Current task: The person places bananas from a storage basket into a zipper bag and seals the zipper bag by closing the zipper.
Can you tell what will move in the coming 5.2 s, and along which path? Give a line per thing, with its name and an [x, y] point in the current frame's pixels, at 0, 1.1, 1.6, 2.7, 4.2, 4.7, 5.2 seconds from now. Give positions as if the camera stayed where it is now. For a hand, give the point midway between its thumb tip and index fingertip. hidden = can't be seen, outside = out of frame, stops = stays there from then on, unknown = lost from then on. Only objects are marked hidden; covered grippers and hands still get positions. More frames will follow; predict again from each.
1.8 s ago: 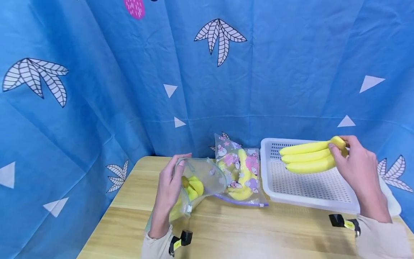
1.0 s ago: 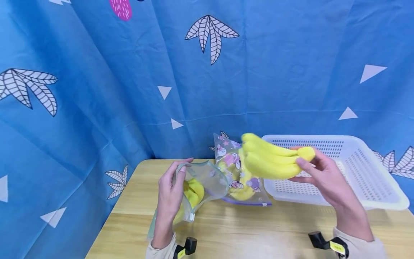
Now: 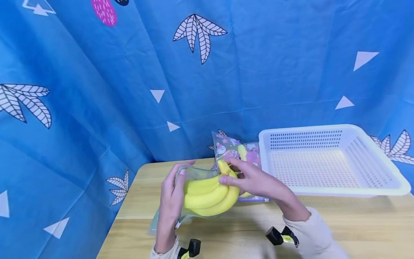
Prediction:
yellow banana bunch: [210, 194] [208, 198] [200, 196] [189, 196] [192, 205] [189, 206] [185, 192]
clear green zipper bag: [186, 193] [187, 197] [187, 196] [182, 196] [185, 204] [183, 204] [179, 192]
left hand: [185, 167] [190, 169] [187, 170] [177, 170] [181, 193] [181, 195] [178, 185]
right hand: [218, 177] [211, 173] [198, 180] [194, 193] [220, 182] [221, 190] [214, 194]

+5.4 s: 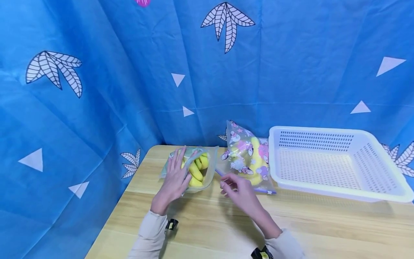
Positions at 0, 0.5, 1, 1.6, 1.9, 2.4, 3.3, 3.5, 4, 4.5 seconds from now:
yellow banana bunch: [195, 172] [190, 181] [188, 179] [188, 179] [188, 179] [187, 173] [188, 167] [188, 167] [188, 166] [182, 165]
clear green zipper bag: [191, 169] [188, 177] [188, 177] [190, 176] [190, 176] [188, 170] [190, 166] [190, 166] [189, 165] [184, 167]
left hand: [189, 164] [179, 181] [172, 202] [178, 206] [179, 207] [176, 195] [171, 195] [171, 194] [171, 196] [158, 195]
right hand: [217, 183] [207, 182] [212, 182] [198, 211] [192, 215] [198, 192] [175, 199] [176, 198] [175, 199] [184, 193]

